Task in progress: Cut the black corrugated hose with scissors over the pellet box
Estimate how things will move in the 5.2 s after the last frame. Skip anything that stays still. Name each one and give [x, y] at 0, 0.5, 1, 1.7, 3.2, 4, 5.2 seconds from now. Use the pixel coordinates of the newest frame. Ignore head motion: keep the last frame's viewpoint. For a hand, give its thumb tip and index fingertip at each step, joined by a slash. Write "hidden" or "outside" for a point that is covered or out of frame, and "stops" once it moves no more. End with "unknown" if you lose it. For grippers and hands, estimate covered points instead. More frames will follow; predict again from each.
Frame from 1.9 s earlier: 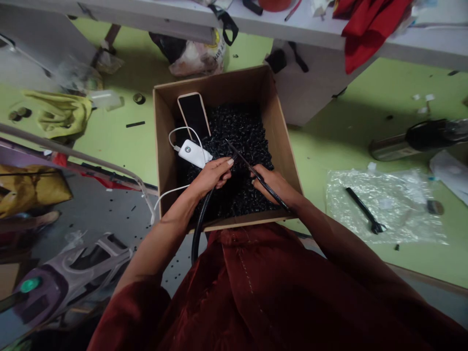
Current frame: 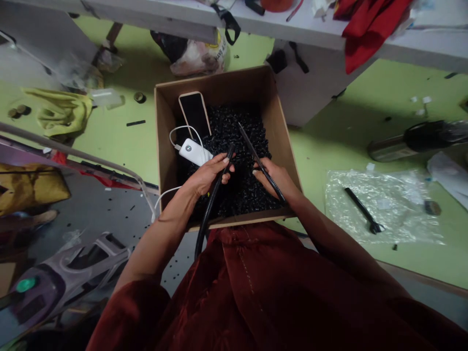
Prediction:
large black-handled scissors: [260, 165] [251, 176] [252, 176] [251, 175] [255, 170] [259, 168] [261, 163]
black corrugated hose: [209, 206] [209, 208] [210, 210] [209, 209] [208, 203] [207, 197] [206, 196]
left hand: [231, 161]/[235, 157] [231, 165]/[232, 162] [230, 166]/[231, 162] [229, 166]/[231, 160] [233, 159]/[236, 157] [226, 148]/[235, 155] [224, 146]/[233, 157]
right hand: [256, 172]/[253, 167] [249, 184]/[245, 180] [251, 184]/[246, 180] [252, 182]/[246, 177] [254, 178]/[250, 172] [256, 175]/[252, 169] [256, 172]/[254, 165]

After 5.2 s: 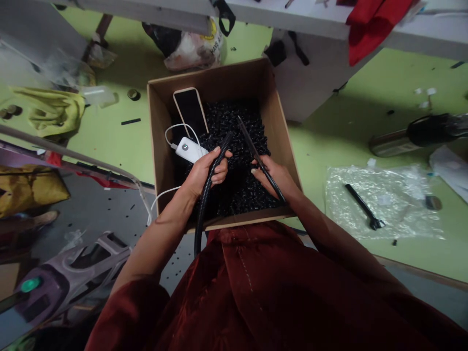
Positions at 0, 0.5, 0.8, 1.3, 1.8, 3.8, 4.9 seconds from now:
large black-handled scissors: [260, 162] [258, 164] [257, 165] [255, 169] [256, 171] [256, 174] [255, 163]
black corrugated hose: [204, 197] [205, 202] [204, 204] [203, 207] [201, 210] [199, 212] [202, 215]
left hand: [222, 146]/[231, 156] [224, 149]/[230, 150] [226, 152]/[229, 144] [229, 158]/[234, 149] [230, 159]/[234, 152] [230, 167]/[224, 171] [248, 182]/[246, 188]
right hand: [255, 171]/[252, 164] [249, 175]/[250, 163] [249, 175]/[249, 163] [246, 179]/[247, 167] [249, 178]/[247, 171] [256, 180]/[252, 176] [247, 172]/[248, 171]

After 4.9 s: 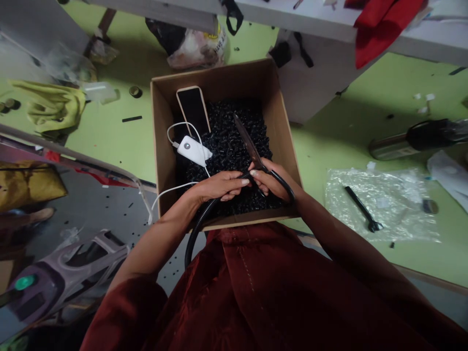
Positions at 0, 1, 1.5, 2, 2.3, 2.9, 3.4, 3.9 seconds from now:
large black-handled scissors: [258, 163] [262, 134] [252, 162] [259, 163] [250, 171] [259, 159] stops
black corrugated hose: [203, 214] [215, 200] [207, 200] [208, 194] stops
left hand: [251, 182]/[248, 188] [238, 165]/[241, 163] [221, 150]/[226, 152] [219, 149]/[220, 148] [215, 148]/[218, 149] [216, 147]/[221, 147] [216, 147]/[220, 148] [219, 146]/[222, 144]
right hand: [250, 172]/[250, 171] [247, 138]/[255, 142] [247, 169]/[248, 162] [251, 167]/[254, 161] [247, 174]/[248, 168] [253, 164]/[255, 157] [253, 164]/[255, 158] [256, 166]/[259, 161]

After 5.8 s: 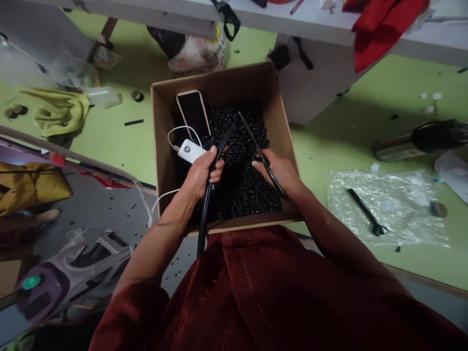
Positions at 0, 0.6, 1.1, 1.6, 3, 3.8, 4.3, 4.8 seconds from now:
large black-handled scissors: [261, 156] [255, 162] [254, 167] [254, 169] [253, 170] [256, 166] [257, 159] [251, 157]
black corrugated hose: [208, 195] [203, 198] [202, 204] [201, 210] [201, 211] [201, 216] [213, 211] [226, 213]
left hand: [218, 146]/[227, 150] [220, 153]/[223, 149] [223, 156]/[226, 149] [226, 160]/[231, 152] [227, 162]/[232, 155] [230, 162]/[230, 167] [242, 174]/[248, 164] [245, 186]/[252, 181]
right hand: [255, 164]/[256, 157] [248, 172]/[250, 163] [247, 175]/[247, 167] [246, 177]/[246, 169] [255, 175]/[250, 172] [255, 170]/[255, 165] [255, 167]/[257, 161] [251, 167]/[253, 166]

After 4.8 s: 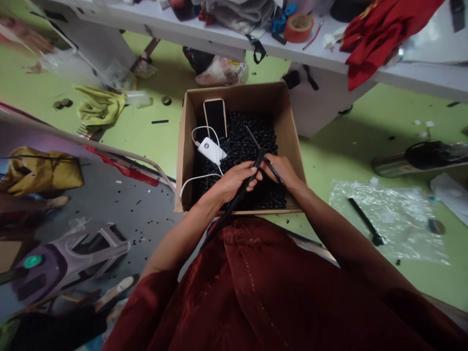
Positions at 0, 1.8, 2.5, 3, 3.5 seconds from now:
large black-handled scissors: [263, 155] hidden [340, 131] [287, 137] [279, 144]
black corrugated hose: [237, 199] [249, 169] [250, 163] [158, 209] [220, 219]
left hand: [259, 170]/[265, 166] [254, 189]/[256, 181] [155, 230]/[154, 230] unknown

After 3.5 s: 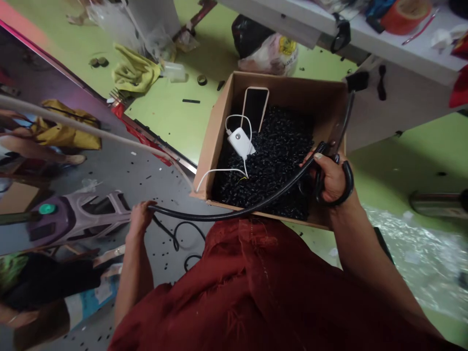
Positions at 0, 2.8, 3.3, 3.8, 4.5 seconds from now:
large black-handled scissors: [335, 151] [238, 229] [339, 179] [333, 154] [310, 152]
black corrugated hose: [238, 214] hidden hidden [252, 194] [244, 186]
right hand: [314, 155]/[312, 154] [245, 227]/[226, 226] [318, 187]/[302, 178] [319, 156]/[313, 155] [294, 161]/[297, 148]

